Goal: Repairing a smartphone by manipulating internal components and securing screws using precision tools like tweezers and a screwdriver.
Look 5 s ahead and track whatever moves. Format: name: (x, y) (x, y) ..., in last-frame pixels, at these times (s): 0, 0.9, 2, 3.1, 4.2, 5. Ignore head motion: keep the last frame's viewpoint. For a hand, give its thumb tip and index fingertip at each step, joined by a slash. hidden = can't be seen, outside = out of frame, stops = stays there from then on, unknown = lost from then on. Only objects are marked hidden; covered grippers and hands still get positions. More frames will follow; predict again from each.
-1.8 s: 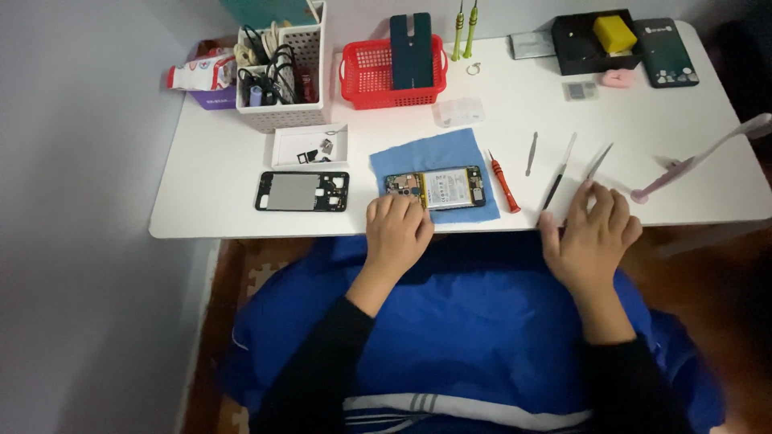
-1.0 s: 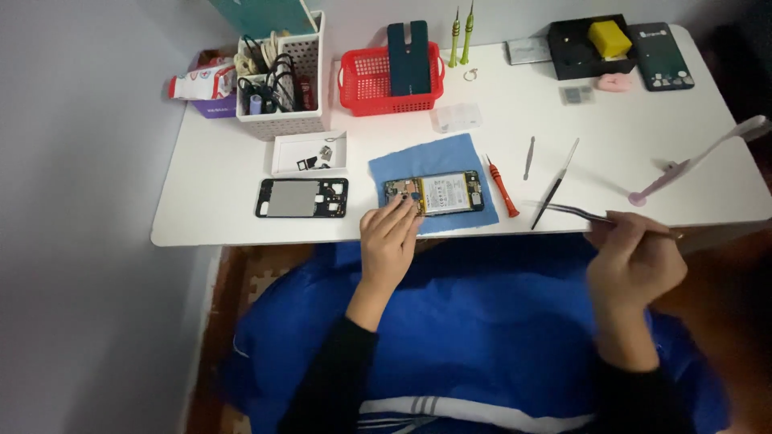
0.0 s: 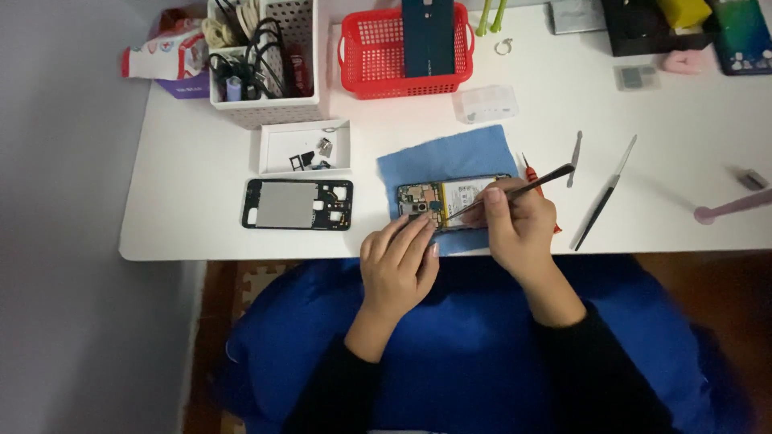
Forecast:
right hand: (490, 189)/(478, 202) (474, 197)/(468, 210) (490, 198)/(477, 209) (487, 202)/(476, 212) (484, 205)/(474, 214) (505, 195)/(488, 205)

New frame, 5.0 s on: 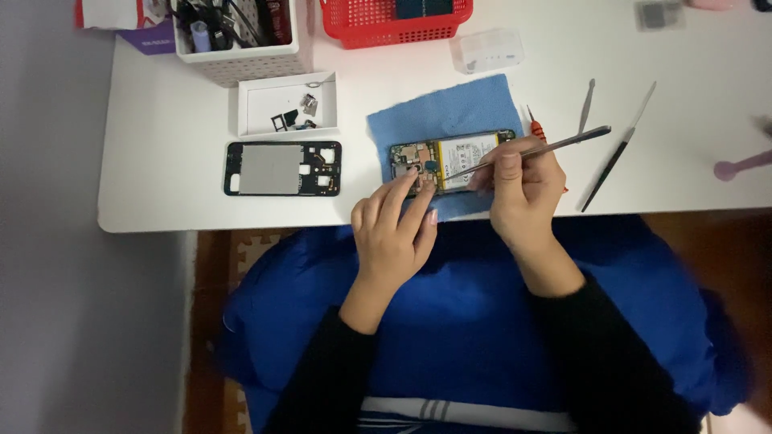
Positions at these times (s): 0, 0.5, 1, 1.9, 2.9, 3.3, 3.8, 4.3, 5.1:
metal tweezers: (527, 153) (528, 151) (533, 150) (521, 147) (510, 148) (510, 148) (510, 150) (500, 163) (543, 144)
left hand: (434, 210)/(435, 184) (455, 216)/(436, 185) (451, 202)/(432, 189) (442, 224)/(430, 186) (447, 222)/(438, 191) (441, 223)/(437, 197) (444, 225)/(442, 200) (449, 225)/(446, 200) (443, 222)/(444, 199)
right hand: (506, 150)/(487, 162) (508, 147)/(488, 158) (515, 145)/(493, 156) (501, 143)/(484, 156) (489, 144)/(475, 159) (489, 145)/(474, 161) (487, 147)/(474, 164) (472, 157)/(465, 173) (534, 133)/(507, 146)

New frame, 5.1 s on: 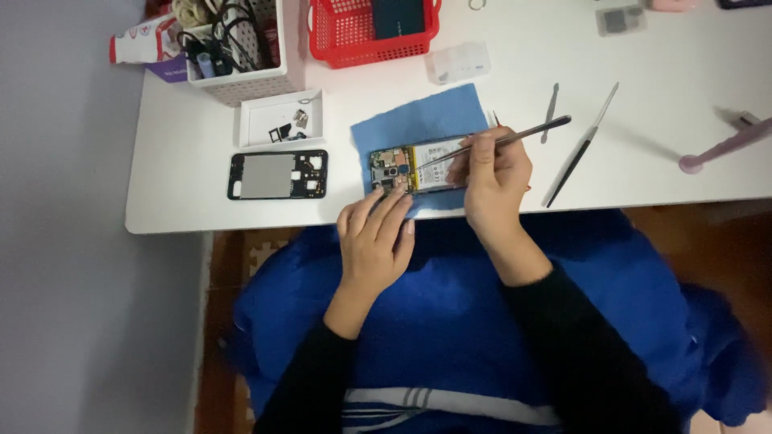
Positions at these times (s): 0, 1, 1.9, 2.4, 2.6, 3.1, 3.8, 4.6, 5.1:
left hand: (412, 218)/(413, 197) (418, 213)/(408, 183) stops
right hand: (483, 133)/(464, 147) (468, 138)/(454, 149) stops

